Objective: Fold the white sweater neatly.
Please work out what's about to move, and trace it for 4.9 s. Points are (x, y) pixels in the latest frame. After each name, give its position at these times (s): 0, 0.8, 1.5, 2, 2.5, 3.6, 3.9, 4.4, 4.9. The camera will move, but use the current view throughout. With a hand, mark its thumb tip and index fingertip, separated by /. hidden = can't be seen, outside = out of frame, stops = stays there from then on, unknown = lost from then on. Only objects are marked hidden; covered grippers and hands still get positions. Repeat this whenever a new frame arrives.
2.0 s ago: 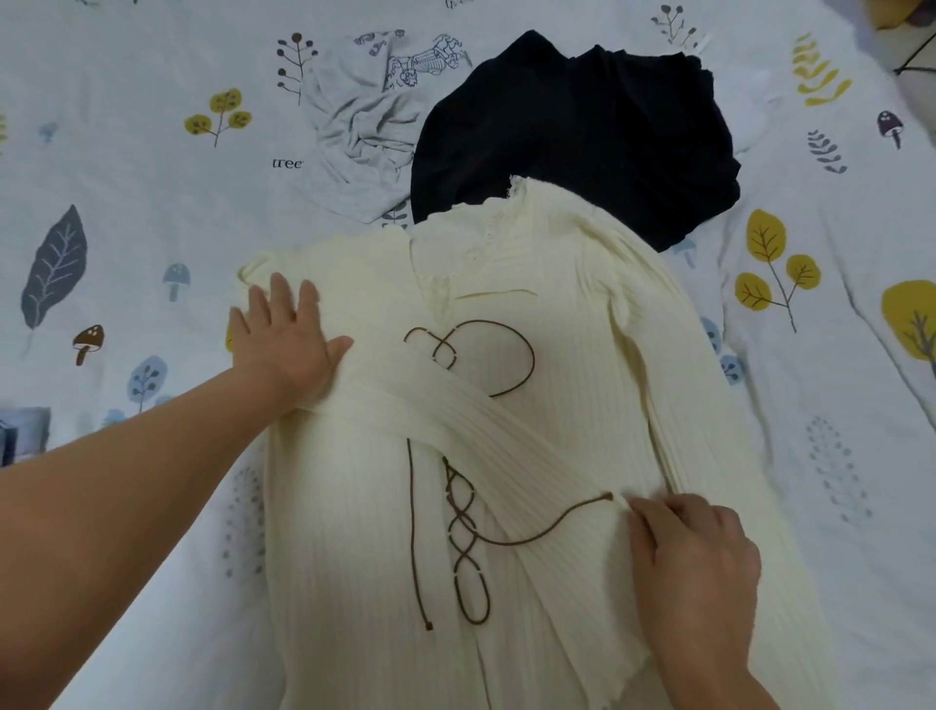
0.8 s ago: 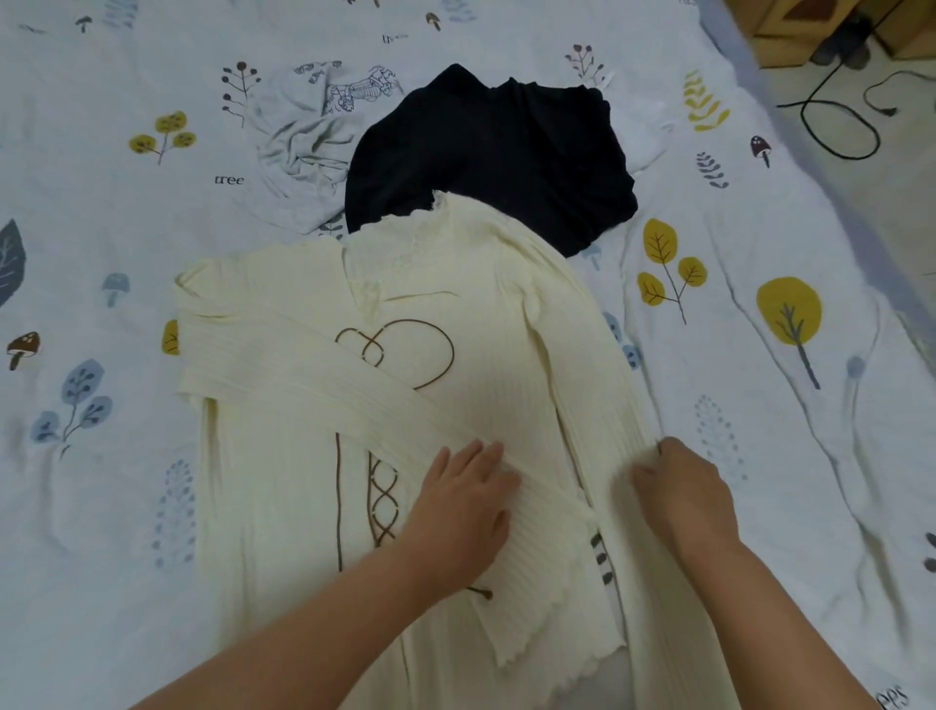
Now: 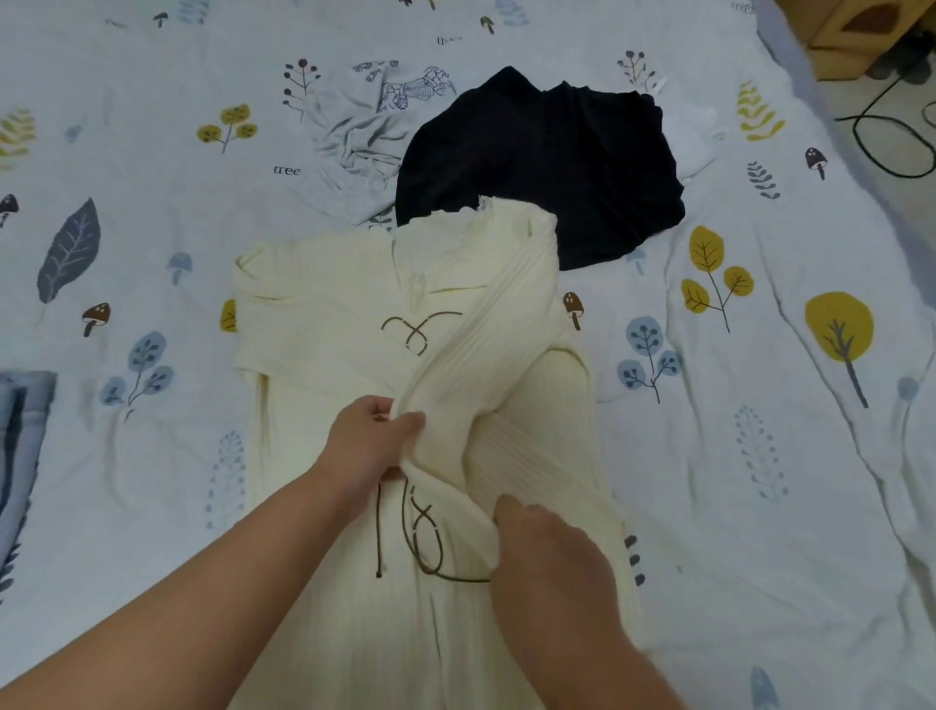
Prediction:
cream ribbed sweater: (431, 461) (426, 456) (430, 428) (431, 445) (428, 468) (420, 335) (415, 308) (419, 320) (412, 422)
left hand: (423, 408)/(416, 412) (348, 511)/(358, 500) (322, 452)/(320, 444) (361, 496)/(384, 449) (190, 589)/(323, 535) (301, 336)/(279, 342) (241, 262)/(243, 260) (273, 336)/(220, 310) (230, 440)/(223, 456)
right hand: (519, 530)/(490, 525) (535, 325)/(556, 321) (562, 289)/(593, 265) (519, 406)/(495, 357) (684, 582)/(561, 509) (516, 330)/(539, 319) (567, 237)/(560, 244) (545, 315)/(592, 306) (571, 405)/(591, 398)

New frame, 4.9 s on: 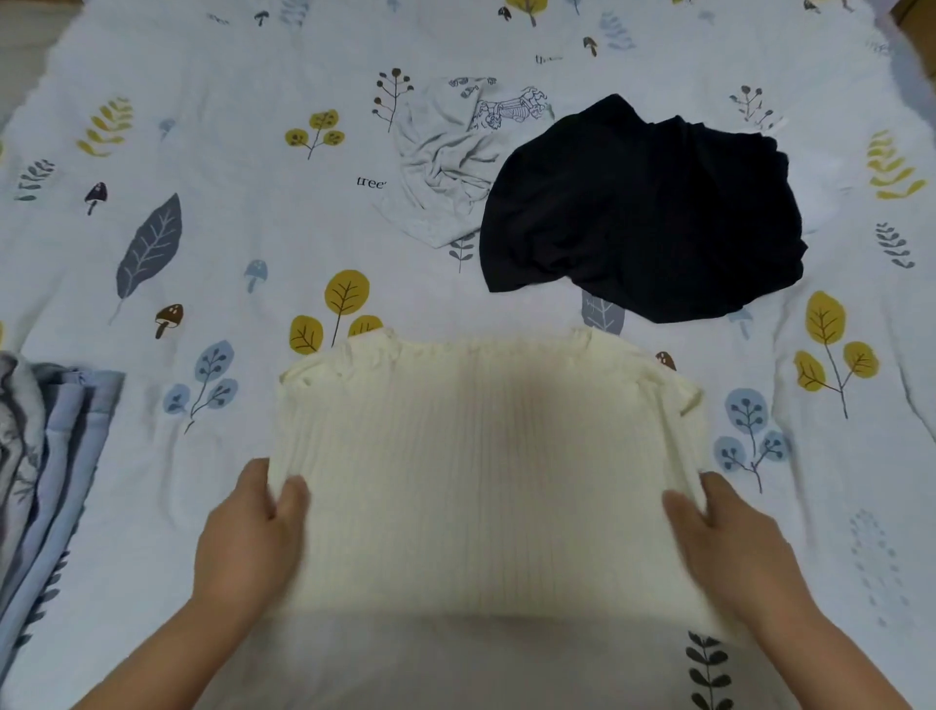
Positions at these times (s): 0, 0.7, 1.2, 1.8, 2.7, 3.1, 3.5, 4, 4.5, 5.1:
cream ribbed sweater: (487, 480) (489, 471) (490, 473) (491, 484) (385, 475) (374, 464) (378, 465) (372, 470) (352, 510) hidden
left hand: (294, 473)/(285, 490) (342, 402)/(310, 368) (416, 470)/(391, 430) (489, 532)/(474, 497) (386, 376)/(402, 397) (316, 416)/(309, 380) (364, 502)/(344, 446) (339, 470)/(270, 418) (317, 513)/(296, 462) outside
right hand: (668, 487)/(685, 478) (628, 423)/(669, 382) (581, 484)/(600, 445) (664, 519)/(712, 472) (328, 495)/(346, 411) (434, 444)/(459, 418) (380, 528)/(445, 476) (433, 488)/(490, 435) (407, 535)/(443, 475) unknown

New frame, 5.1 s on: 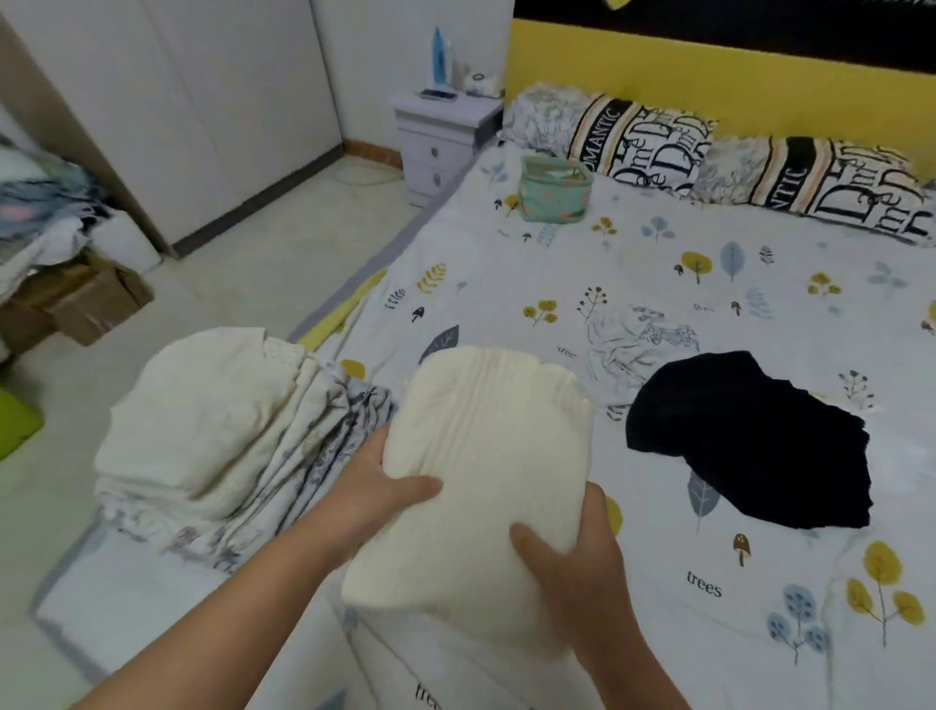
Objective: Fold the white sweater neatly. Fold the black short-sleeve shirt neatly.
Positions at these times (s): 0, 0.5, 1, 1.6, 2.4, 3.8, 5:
cream ribbed sweater: (480, 490) (195, 400) (142, 396) (123, 375) (168, 398) (298, 367) hidden
black short-sleeve shirt: (758, 439) (758, 439) (758, 439) (758, 439) (758, 439) (758, 439) (739, 424)
left hand: (447, 485)/(421, 426) (160, 386)/(178, 341) (122, 381)/(120, 380) (117, 366)/(136, 330) (153, 403)/(175, 360) (599, 504)/(594, 483) (644, 433)/(658, 424)
right hand: (512, 532)/(542, 489) (233, 422)/(301, 379) (133, 400)/(211, 397) (129, 355)/(204, 332) (142, 452)/(196, 440) (709, 572)/(704, 551) (750, 506)/(742, 487)

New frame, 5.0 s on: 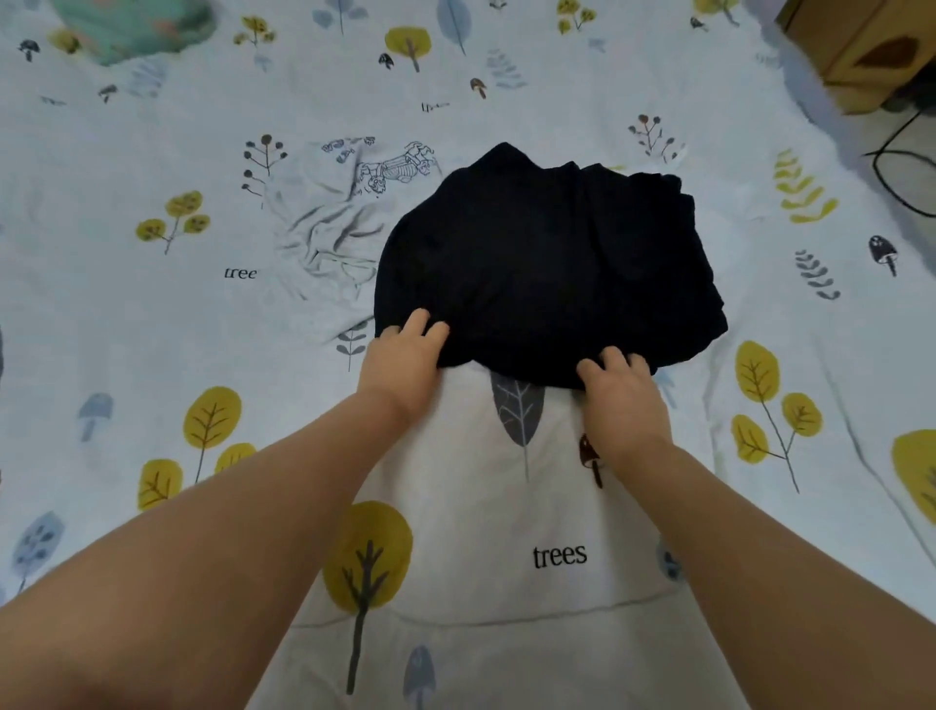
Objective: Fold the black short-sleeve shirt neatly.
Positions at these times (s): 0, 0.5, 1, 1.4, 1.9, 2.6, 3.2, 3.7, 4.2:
black short-sleeve shirt: (546, 268) (539, 348) (457, 367) (484, 271) (303, 175) outside outside outside outside
left hand: (421, 353)/(438, 326) (300, 348)/(338, 341) unknown
right hand: (600, 388)/(582, 361) (627, 422)/(628, 442) unknown

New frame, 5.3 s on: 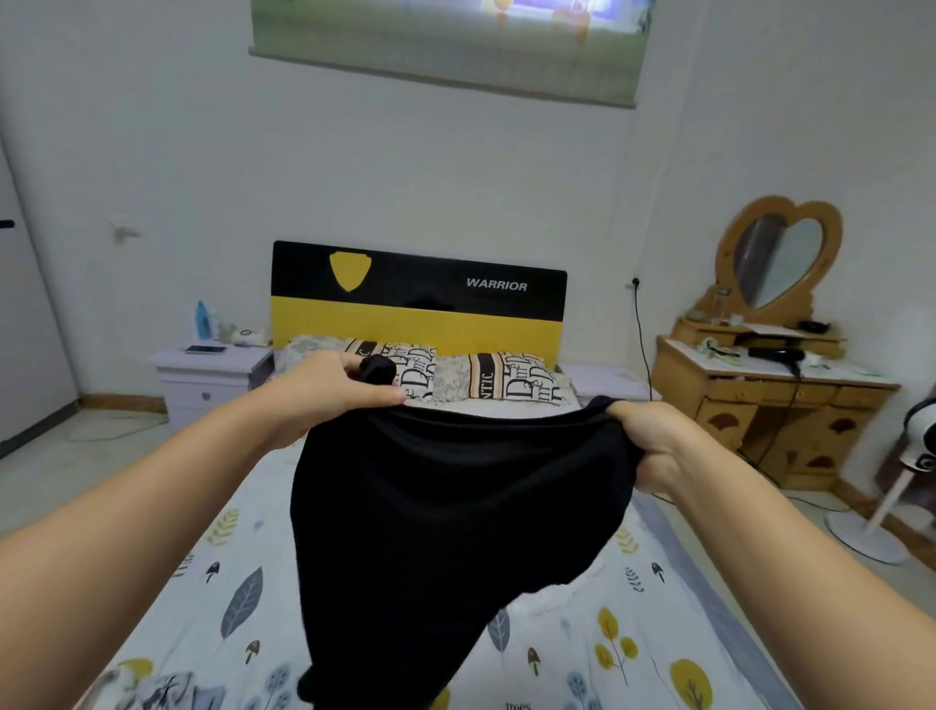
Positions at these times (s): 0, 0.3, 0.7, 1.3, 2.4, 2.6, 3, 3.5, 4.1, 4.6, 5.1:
black short-sleeve shirt: (439, 534) (472, 542) (460, 569) (459, 544) (567, 601) (534, 597) (477, 686) (460, 649) (441, 687) (438, 680) (440, 693)
left hand: (409, 398)/(404, 390) (375, 391)/(359, 411) (376, 477)/(368, 461) (326, 361)/(338, 360) (340, 378)/(372, 381) (371, 409)/(378, 413) (381, 627)/(374, 606) (378, 543)/(386, 554) (383, 575)/(380, 574) (353, 575)/(349, 569) (353, 622)/(334, 605)
right hand: (589, 422)/(583, 424) (565, 429)/(568, 431) (587, 413)/(585, 412) (627, 477)/(631, 480) (741, 447)/(709, 445) (683, 419)/(677, 443) (554, 593)/(570, 607) (527, 564)/(531, 580) (484, 602)/(501, 597) (515, 584)/(527, 582) (483, 619)/(490, 605)

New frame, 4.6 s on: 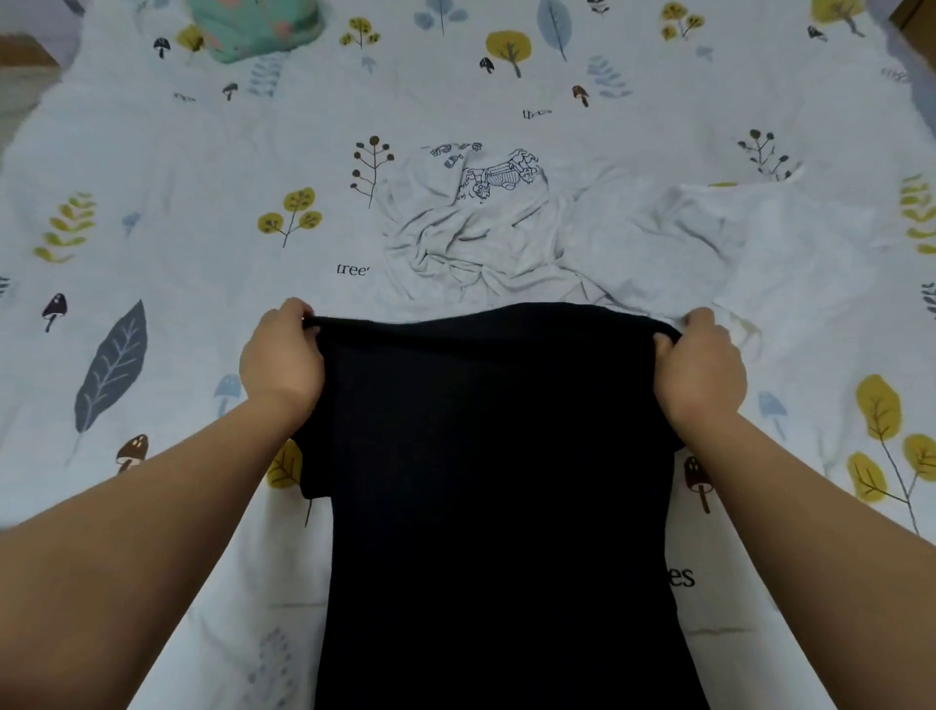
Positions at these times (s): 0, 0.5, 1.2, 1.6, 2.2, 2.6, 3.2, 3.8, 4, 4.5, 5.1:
black short-sleeve shirt: (497, 505) (501, 519) (491, 568) (494, 628) outside outside (497, 637) (492, 568) (493, 563) (476, 564) (479, 541)
left hand: (303, 320)/(299, 307) (327, 398)/(287, 369) (350, 467)/(324, 417) (358, 658)/(324, 591) outside outside (420, 706)/(407, 637) (249, 444)/(238, 453) (241, 423)/(243, 442) (407, 420)/(401, 436) (354, 395)/(341, 391)
right hand: (666, 328)/(692, 323) (590, 398)/(601, 365) (597, 474)/(622, 410) (660, 636)/(686, 572) outside outside outside/(583, 665) (673, 415)/(697, 418) (686, 395)/(698, 416) (537, 424)/(536, 405) (567, 418)/(573, 417)

